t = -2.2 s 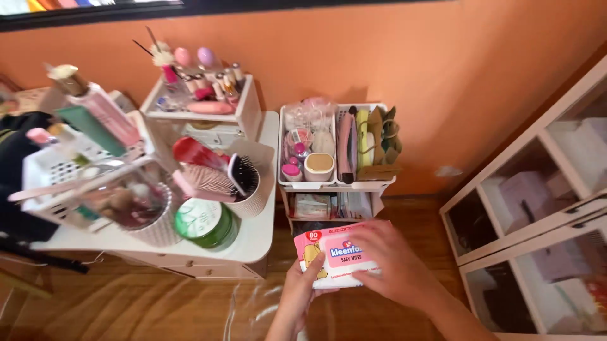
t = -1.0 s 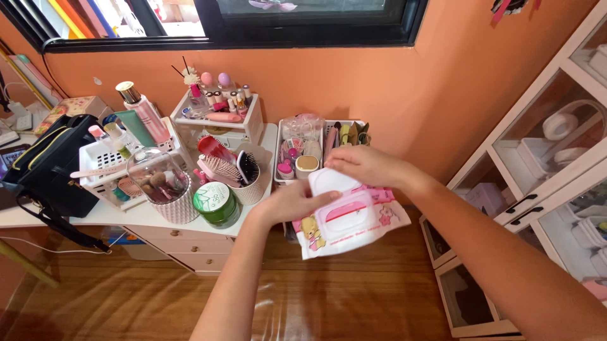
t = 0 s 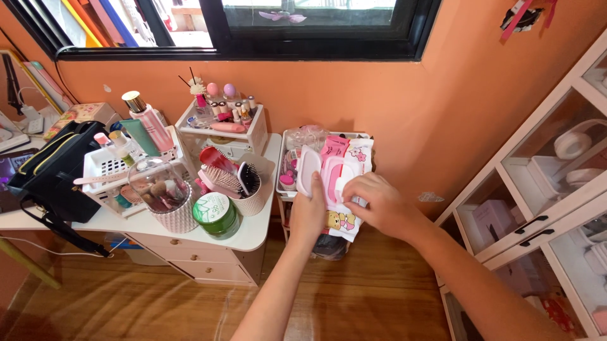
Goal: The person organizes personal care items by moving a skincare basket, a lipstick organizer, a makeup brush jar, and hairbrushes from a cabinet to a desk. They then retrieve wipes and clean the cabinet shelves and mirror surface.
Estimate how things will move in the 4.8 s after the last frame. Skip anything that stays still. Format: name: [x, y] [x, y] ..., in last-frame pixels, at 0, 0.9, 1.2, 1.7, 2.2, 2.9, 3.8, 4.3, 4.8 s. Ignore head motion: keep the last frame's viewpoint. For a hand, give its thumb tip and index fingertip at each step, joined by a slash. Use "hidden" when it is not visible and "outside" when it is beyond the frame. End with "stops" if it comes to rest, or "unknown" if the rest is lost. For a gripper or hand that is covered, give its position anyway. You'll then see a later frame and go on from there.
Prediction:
pink and white baby wipes pack: [341, 186] [349, 203] [348, 210] [356, 221] [456, 235] outside outside outside outside
white wet wipe: hidden hidden hidden [391, 164] [531, 226] outside outside outside outside
left hand: [320, 174]/[318, 182] [340, 174]/[338, 177] [343, 188]/[338, 193] [348, 201]/[346, 202] [466, 214]/[437, 226] outside outside outside outside
right hand: [345, 204]/[345, 202] [355, 200]/[349, 196] [358, 201]/[361, 196] [404, 143]/[402, 138] [576, 216]/[572, 205] outside outside outside outside

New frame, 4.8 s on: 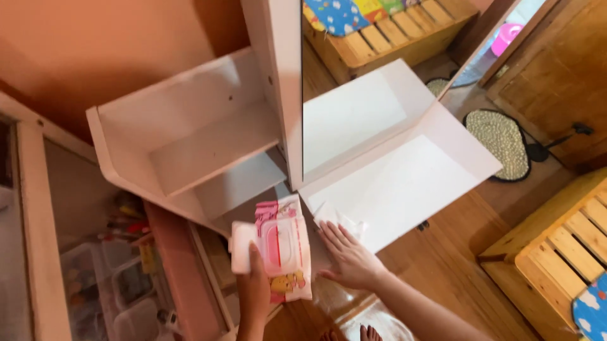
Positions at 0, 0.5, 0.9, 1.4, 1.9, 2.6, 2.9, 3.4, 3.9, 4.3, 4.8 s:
pink and white baby wipes pack: [283, 248] [298, 274] [348, 285] [363, 284] [349, 264] [342, 268] [353, 283] [369, 294] [389, 303] [400, 315] [395, 311]
white wet wipe: [340, 224] [373, 194] [422, 203] [485, 215] [443, 241] [380, 280] [423, 220] [408, 226] [434, 189] hidden hidden
left hand: [253, 246]/[266, 260] [267, 275]/[276, 270] [321, 275]/[306, 254] [336, 268]/[333, 259] [324, 254]/[315, 245] [315, 260]/[307, 250] [325, 275]/[320, 267] [339, 283]/[338, 276] [358, 288]/[365, 285] [366, 300]/[368, 291] [364, 298]/[363, 288]
right hand: [314, 276]/[318, 230] [339, 206]/[344, 180] [378, 268]/[373, 243] [452, 224]/[470, 205] [391, 323]/[371, 275] [350, 313]/[351, 301] [387, 237]/[391, 209] [382, 238]/[384, 222] [423, 200]/[419, 182] [390, 195]/[383, 193] [394, 202]/[392, 190]

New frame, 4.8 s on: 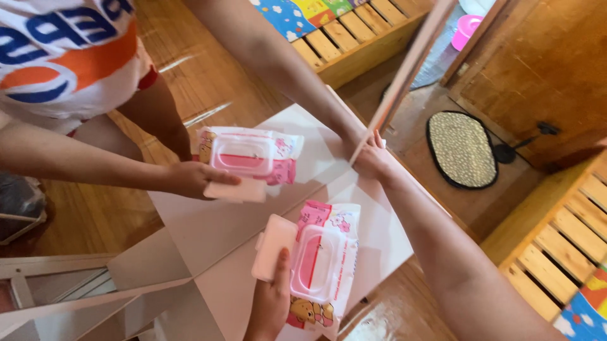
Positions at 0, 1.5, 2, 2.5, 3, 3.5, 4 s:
pink and white baby wipes pack: [321, 266] [262, 201] [257, 205] [228, 218] [231, 226] [241, 238] [262, 231]
white wet wipe: hidden [376, 179] [296, 243] [396, 230] [338, 187] [415, 163] [399, 219]
left hand: [285, 253]/[292, 245] [241, 187]/[245, 180] [232, 183]/[237, 173] [219, 201]/[227, 197] [216, 212]/[223, 208] [227, 226]/[235, 224] [257, 212]/[260, 222]
right hand: [349, 163]/[347, 150] [343, 190]/[356, 170] [270, 277]/[255, 254] [391, 241]/[395, 216] [308, 209]/[320, 180] [403, 176]/[415, 163] [407, 235]/[414, 207]

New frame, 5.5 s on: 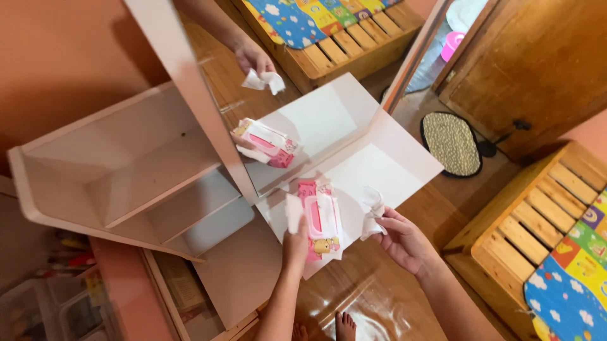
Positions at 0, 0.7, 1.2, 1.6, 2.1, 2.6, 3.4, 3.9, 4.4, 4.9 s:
pink and white baby wipes pack: [319, 218] [208, 119] stops
white wet wipe: [372, 213] [216, 159] [196, 126] [181, 122] [143, 90] [177, 70] [143, 88] [164, 73] [104, 77] [110, 79]
left hand: [313, 217]/[308, 227] [221, 173]/[228, 169] [176, 128]/[179, 132] [160, 124]/[147, 118] [165, 126]/[170, 126] [153, 152]/[153, 144] [131, 154]/[140, 146] [110, 161]/[121, 151] [109, 161]/[121, 152] [99, 138]/[102, 128]
right hand: [376, 221]/[371, 207] [237, 154]/[230, 160] [200, 119]/[201, 117] [195, 107]/[197, 115] [156, 111]/[147, 79] [144, 94]/[168, 65] [146, 110]/[130, 90] [176, 93]/[161, 80] [108, 86]/[93, 78] [121, 83]/[104, 71]

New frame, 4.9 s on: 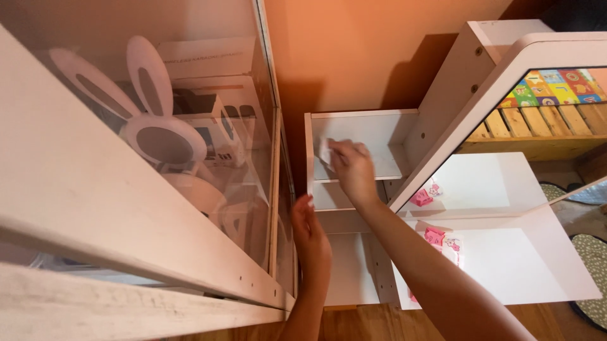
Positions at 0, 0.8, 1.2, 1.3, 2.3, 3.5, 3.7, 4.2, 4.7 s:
white wet wipe: [326, 152] [370, 168] [338, 178] [384, 170] [390, 120] [352, 188] [358, 123] [306, 167] [319, 150]
left hand: [308, 210]/[310, 198] [323, 166]/[318, 156] [322, 168]/[317, 158] [320, 167]/[315, 157] [319, 166]/[315, 156] [291, 177]/[297, 161] [293, 177]/[301, 160] [292, 184]/[308, 181] [289, 180]/[300, 166]
right hand: [332, 158]/[327, 146] [341, 214]/[365, 169] [342, 227]/[334, 187] [371, 216]/[375, 176] [397, 157]/[397, 125] [379, 212]/[354, 183] [377, 157]/[360, 125] [318, 192]/[314, 165] [316, 136]/[302, 146]

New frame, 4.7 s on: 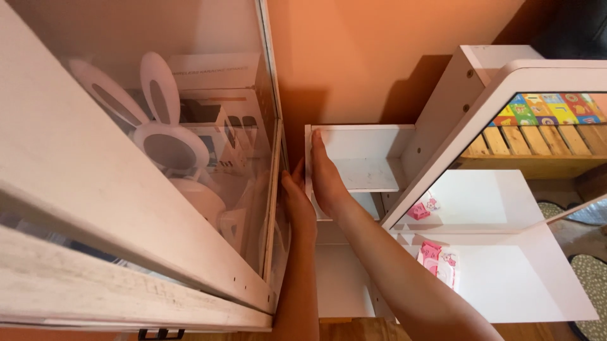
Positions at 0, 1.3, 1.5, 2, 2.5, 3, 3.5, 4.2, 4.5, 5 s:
white wet wipe: [316, 137] [311, 124] [359, 119] [321, 120] [309, 167] [320, 145] [354, 218] [347, 206] [375, 204] [362, 199]
left hand: [285, 162]/[297, 153] [280, 160]/[294, 152] [277, 162]/[291, 152] [289, 166]/[298, 154] [287, 165]/[293, 164] [291, 177]/[300, 160] [301, 168]/[291, 159] [316, 164]/[309, 175] [319, 160]/[310, 163] [315, 161]/[309, 170]
right hand: [313, 121]/[300, 134] [297, 136]/[298, 122] [348, 139]/[352, 117] [317, 144]/[312, 119] [311, 171]/[300, 167] [314, 150]/[311, 148] [366, 222]/[359, 210] [325, 236]/[336, 207] [335, 221]/[363, 198] [345, 223]/[348, 197]

